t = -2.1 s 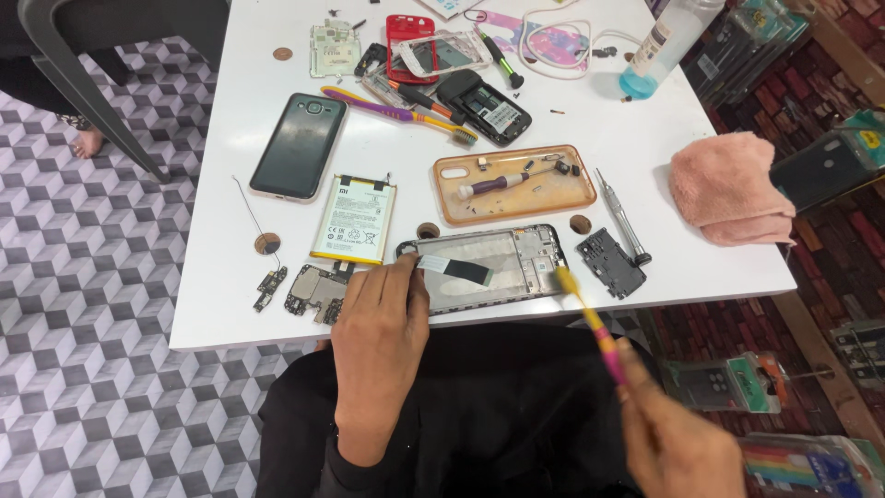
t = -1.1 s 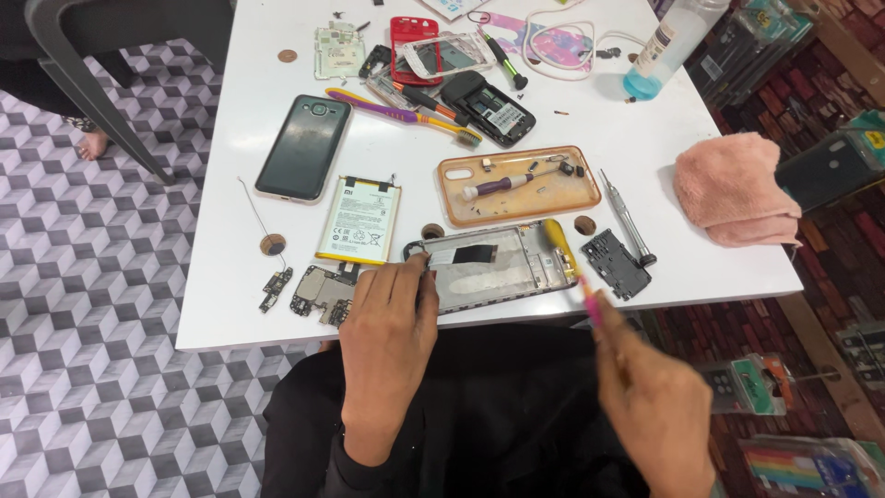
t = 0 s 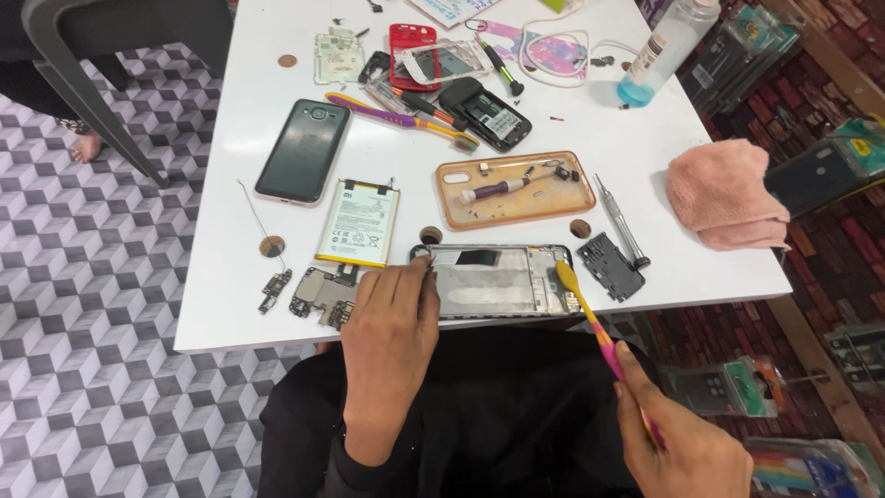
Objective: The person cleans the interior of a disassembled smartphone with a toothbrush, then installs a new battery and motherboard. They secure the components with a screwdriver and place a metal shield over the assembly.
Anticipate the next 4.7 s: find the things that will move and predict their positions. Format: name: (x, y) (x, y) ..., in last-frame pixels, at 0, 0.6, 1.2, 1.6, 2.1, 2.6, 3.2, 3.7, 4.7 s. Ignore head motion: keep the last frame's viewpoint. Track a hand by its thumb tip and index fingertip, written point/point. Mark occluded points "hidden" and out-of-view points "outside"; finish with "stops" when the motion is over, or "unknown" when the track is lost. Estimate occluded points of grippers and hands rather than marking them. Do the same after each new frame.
yellow and pink toothbrush: (608, 351) (579, 320) (508, 333) (554, 315) (491, 356) (578, 353) (497, 367) (557, 314) (468, 354)
left hand: (427, 281)/(423, 261) (428, 285)/(421, 264) (430, 284)/(418, 250) (431, 284)/(417, 254) (426, 283)/(416, 249) (425, 280)/(414, 250) (427, 281)/(415, 251) (427, 282)/(415, 251) (435, 330)/(406, 248)
right hand: (615, 384)/(620, 344) (584, 358)/(590, 319) (521, 360)/(520, 325) (561, 349)/(562, 309) (505, 398)/(501, 343) (581, 393)/(589, 348) (512, 407)/(506, 357) (563, 354)/(566, 310) (487, 394)/(481, 343)

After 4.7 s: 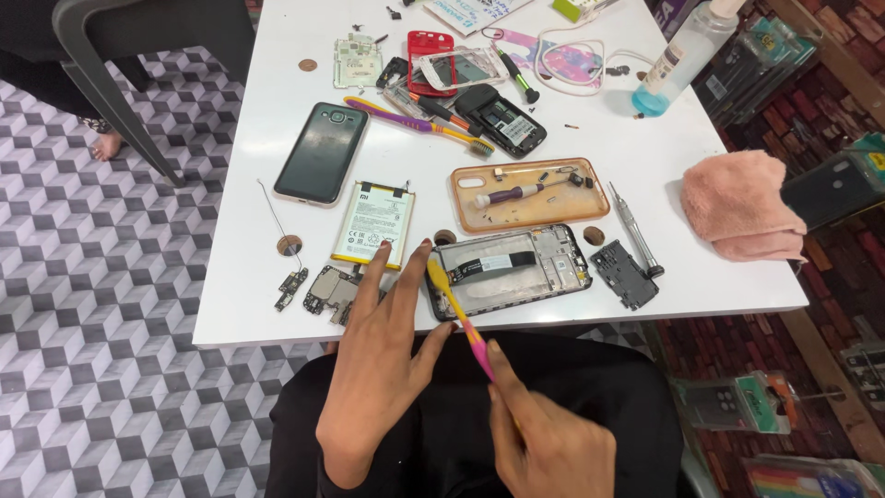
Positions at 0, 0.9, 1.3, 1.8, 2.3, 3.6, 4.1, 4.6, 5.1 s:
yellow and pink toothbrush: (480, 351) (490, 388) (483, 375) (492, 375) (474, 339) (473, 334) (476, 338) (481, 330) (696, 269)
right hand: (499, 392)/(494, 340) (515, 432)/(505, 376) (506, 416)/(498, 363) (513, 415)/(503, 363) (494, 375)/(492, 332) (490, 384)/(490, 336) (495, 388)/(494, 341) (503, 374)/(504, 330) (707, 309)/(716, 294)

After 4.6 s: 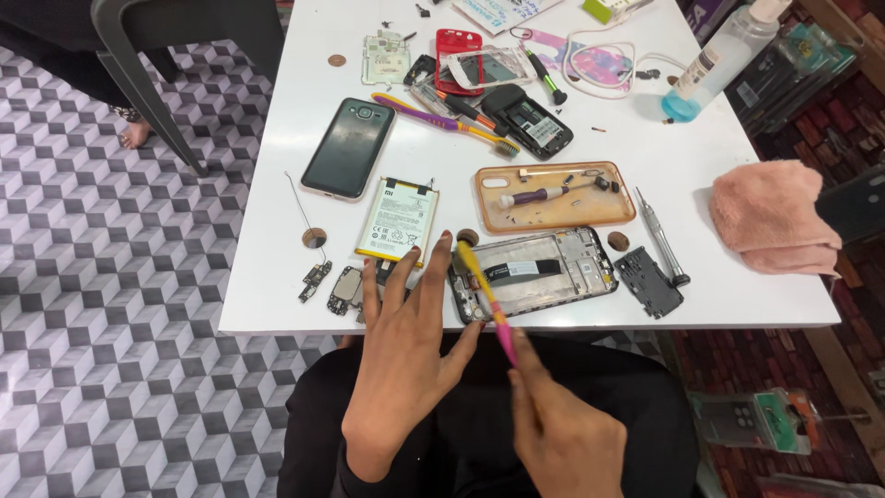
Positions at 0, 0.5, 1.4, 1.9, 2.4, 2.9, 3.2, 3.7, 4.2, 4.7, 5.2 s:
yellow and pink toothbrush: (503, 333) (725, 282) (703, 235) stops
left hand: (480, 321)/(438, 236) (467, 325)/(435, 247) (370, 333)/(345, 349) (311, 373)/(313, 434) (287, 392)/(288, 418) (306, 318)/(307, 396) (396, 329)/(350, 291) (418, 329)/(356, 272) (436, 274)/(355, 211) (431, 253)/(336, 199) (429, 250)/(326, 225)
right hand: (522, 379)/(526, 335) (734, 323)/(744, 308) (718, 281)/(720, 263) (745, 334)/(788, 331) (738, 378)/(752, 432) (724, 369)/(720, 423) (677, 361)/(686, 415) (631, 379)/(667, 415) (631, 388)/(661, 419) (626, 393)/(656, 421) (627, 391)/(654, 421)

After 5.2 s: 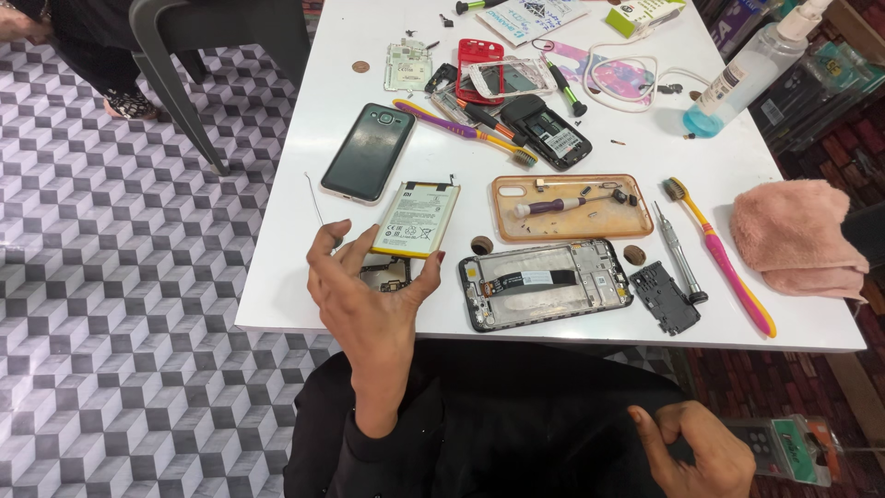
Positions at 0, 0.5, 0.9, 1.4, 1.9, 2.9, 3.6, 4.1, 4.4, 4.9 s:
white battery with yellow edges: (418, 220) (437, 227) (618, 388) (633, 373) (611, 350) (534, 277) stops
left hand: (445, 255)/(345, 226) (461, 296)/(382, 237) (586, 472)/(556, 339) (576, 400)/(550, 322) (510, 297)/(514, 267) (475, 272)/(467, 257) (476, 273)/(466, 257) (491, 279)/(473, 258) (386, 295)/(377, 270) (291, 307)/(285, 265)
right hand: (639, 407)/(667, 439) (637, 408)/(664, 436) (632, 402)/(681, 371) (682, 394)/(675, 374) (647, 365)/(653, 348) (591, 296)/(561, 264) (585, 311)/(553, 272) (606, 318)/(602, 261) (609, 320)/(608, 260) (599, 317)/(584, 267)

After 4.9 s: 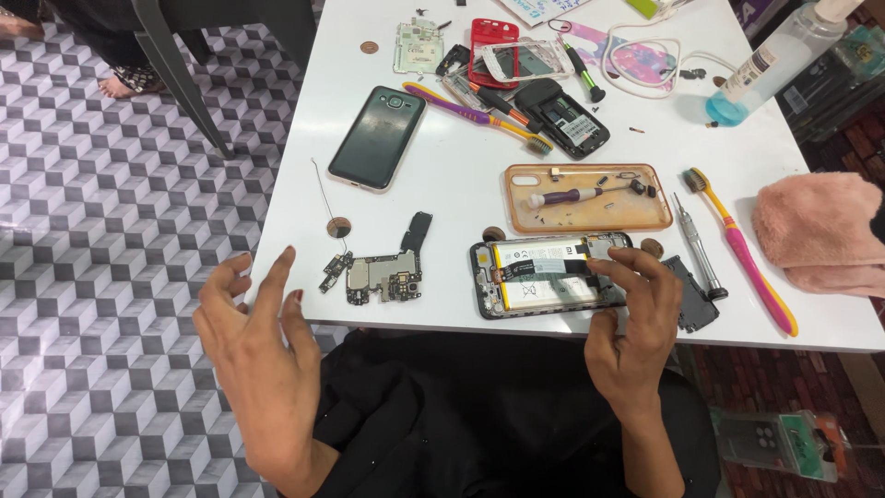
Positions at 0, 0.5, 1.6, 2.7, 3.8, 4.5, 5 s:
small circuit board with antenna wire: (336, 271) (332, 267) (510, 300) (503, 315) (487, 294) stops
left hand: (293, 300)/(287, 257) (323, 289)/(311, 283) (472, 301)/(482, 283) (481, 300)/(489, 280) (451, 312)/(474, 284) (454, 316)/(480, 287) (456, 316)/(480, 290)
right hand: (611, 315)/(597, 263) (609, 314)/(591, 266) (525, 309)/(549, 277) (517, 340)/(536, 310) (503, 322)/(494, 306) (528, 338)/(517, 313) (590, 301)/(592, 283)

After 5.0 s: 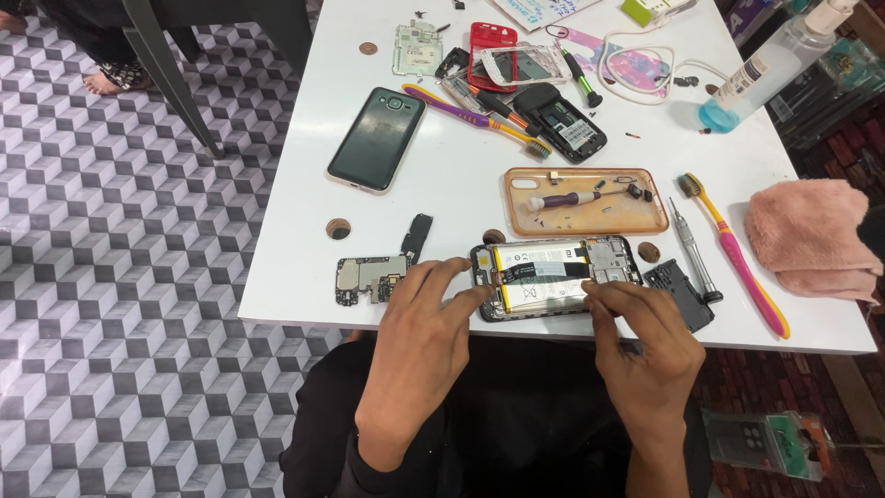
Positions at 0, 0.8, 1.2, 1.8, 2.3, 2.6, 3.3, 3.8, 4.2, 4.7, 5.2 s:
motherboard with metal shields: (371, 279) (371, 279) (371, 279) (371, 279) (371, 279) (371, 279) (384, 300) (523, 303) (743, 237) (656, 259) (674, 234)
left hand: (460, 314)/(484, 289) (464, 314)/(488, 289) (458, 310)/(478, 280) (326, 284)/(330, 260) (417, 303)/(386, 254) (494, 326)/(493, 301) (418, 317)/(348, 283) (545, 338)/(486, 284) (754, 294)/(674, 164) (660, 296)/(628, 211) (619, 283)/(625, 244)
right hand: (592, 300)/(595, 282) (603, 292)/(609, 275) (611, 325)/(624, 300) (679, 370)/(688, 366) (635, 378)/(638, 365) (639, 387)/(643, 374) (647, 385)/(645, 373) (639, 370)/(638, 360) (659, 378)/(658, 369) (671, 296)/(692, 256) (700, 238)/(715, 216)

